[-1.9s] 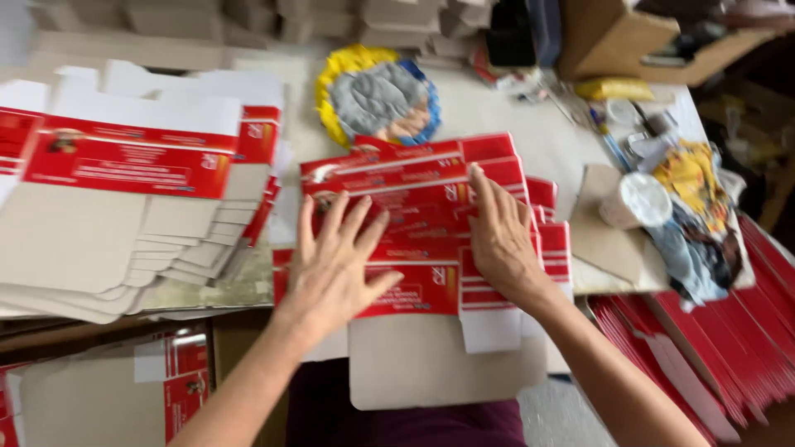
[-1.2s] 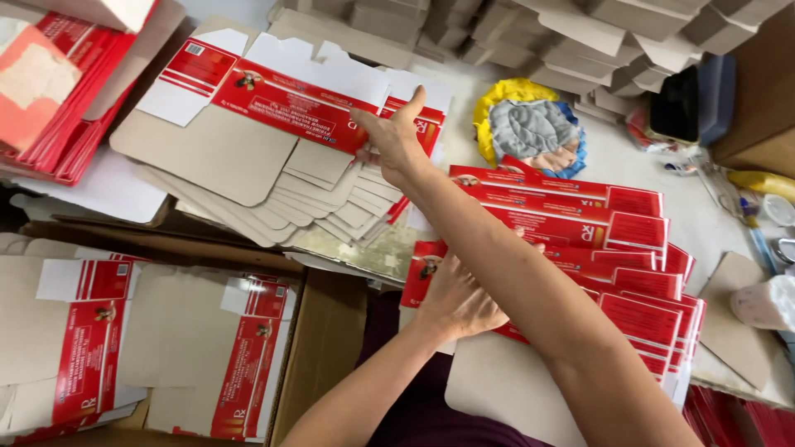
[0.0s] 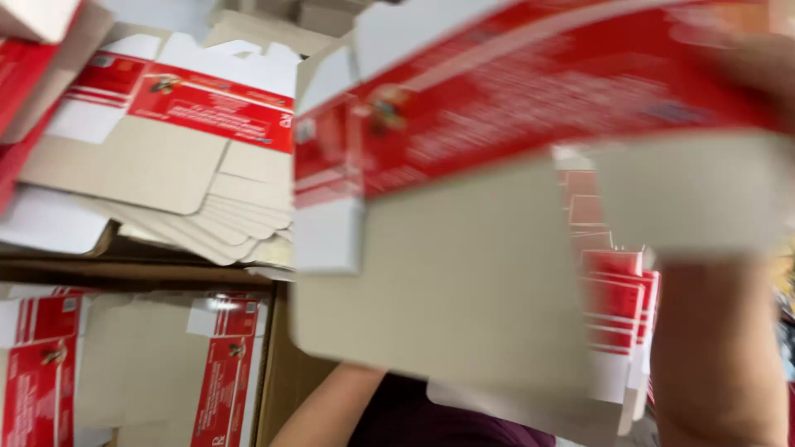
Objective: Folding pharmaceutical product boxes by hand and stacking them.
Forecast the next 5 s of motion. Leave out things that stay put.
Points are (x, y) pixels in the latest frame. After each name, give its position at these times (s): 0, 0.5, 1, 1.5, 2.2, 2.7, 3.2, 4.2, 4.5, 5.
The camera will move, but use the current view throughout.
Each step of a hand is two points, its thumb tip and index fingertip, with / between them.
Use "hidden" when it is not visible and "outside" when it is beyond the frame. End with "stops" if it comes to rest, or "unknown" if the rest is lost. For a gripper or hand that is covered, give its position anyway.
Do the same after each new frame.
red and white medicine carton: (509, 186) (753, 324) (562, 295) (533, 289) (526, 298) (547, 294) (549, 300) (590, 335) (575, 328) (600, 335)
left hand: (477, 266)/(487, 222) (480, 232)/(482, 183) (410, 251)/(435, 239) (446, 240)/(421, 186) (476, 298)/(439, 223) (475, 300)/(439, 224) (491, 292)/(445, 250) (542, 272)/(567, 232) (588, 313)/(560, 284) (599, 335)/(576, 319)
right hand: (643, 67)/(645, 25) outside (677, 285)/(724, 208) (574, 281)/(676, 240) (684, 264)/(705, 229) (694, 278)/(670, 248) (503, 253)/(463, 211) (695, 340)/outside (598, 375)/(630, 270) (569, 260)/(537, 186)

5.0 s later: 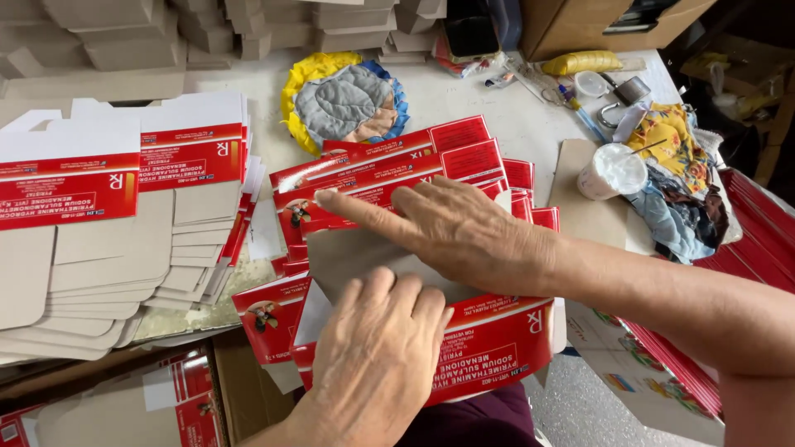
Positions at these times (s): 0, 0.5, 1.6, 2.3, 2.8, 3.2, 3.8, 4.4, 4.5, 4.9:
red and white medicine carton: (435, 323) (409, 324) (411, 312) (418, 313) (409, 313) (413, 298) (398, 347) hidden hidden hidden
stack of folded red cartons: (397, 174) (397, 174) (397, 174) (397, 174) (397, 174) (405, 238) (397, 306) (392, 280) (390, 262) (387, 233)
left hand: (449, 316)/(427, 306) (370, 287)/(359, 289) (383, 287)/(368, 208) (389, 288)/(392, 234) (387, 294)/(383, 226) (393, 286)/(393, 150) (386, 356)/(372, 251) (369, 283)/(356, 104) (379, 267)/(367, 109) (395, 208)/(343, 183)
right hand: (421, 240)/(342, 185) (494, 234)/(502, 168) (505, 204)/(534, 128) (469, 277)/(477, 221) (445, 225)/(463, 137) (436, 184)/(450, 113) (466, 335)/(403, 203) (495, 269)/(469, 37) (456, 255)/(440, 69) (357, 163)/(354, 39)

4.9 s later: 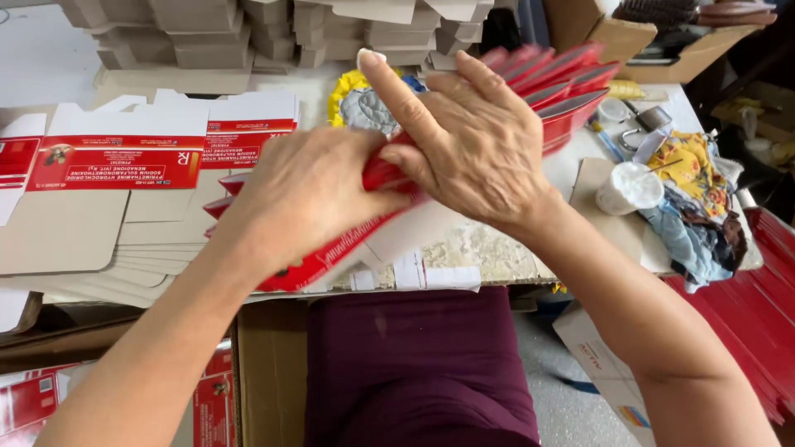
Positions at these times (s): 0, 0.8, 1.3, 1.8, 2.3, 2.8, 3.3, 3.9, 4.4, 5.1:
stack of folded red cartons: (397, 180) (408, 173) (408, 189) (394, 185) (400, 185) (396, 203) (389, 187) (389, 178) (401, 173) (419, 169)
left hand: (410, 201)/(367, 177) (396, 218)/(373, 133) (420, 229)/(378, 179) (378, 258)/(364, 105) (392, 260)/(385, 110) (316, 307)/(301, 141) (268, 273)/(240, 141) (295, 263)/(190, 129) (303, 210)/(267, 171) (231, 289)/(249, 247)
right hand: (381, 153)/(387, 51) (424, 220)/(405, 67) (412, 160)/(412, 102) (624, 93)/(542, 52) (469, 266)/(445, 100) (484, 211)/(478, 70) (509, 223)/(499, 81) (510, 234)/(498, 74) (509, 166)/(509, 70) (519, 198)/(531, 63)

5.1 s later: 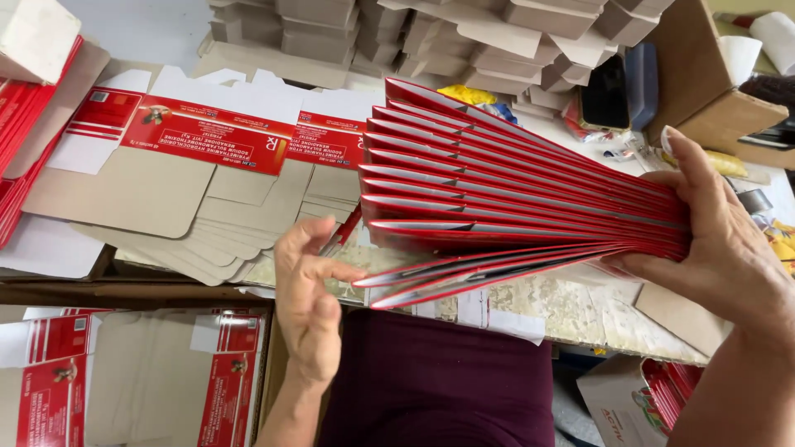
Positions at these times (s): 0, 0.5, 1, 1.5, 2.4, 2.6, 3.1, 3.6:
stack of folded red cartons: (515, 205) (513, 207) (519, 207) (510, 216) (524, 176) (508, 225) (511, 245) (504, 257)
left hand: (345, 297)/(354, 252) (315, 251)/(339, 192) (340, 215)/(366, 230) (328, 160)/(355, 126) (421, 186)/(399, 142) (405, 262)/(386, 205) (397, 205)/(410, 172) (406, 225)/(409, 194)
right hand: (618, 261)/(680, 131) (628, 265)/(696, 132) (625, 268)/(701, 133) (616, 277)/(701, 135) (616, 221)/(657, 76) (606, 286)/(633, 133) (605, 305)/(659, 168) (598, 313)/(649, 178)

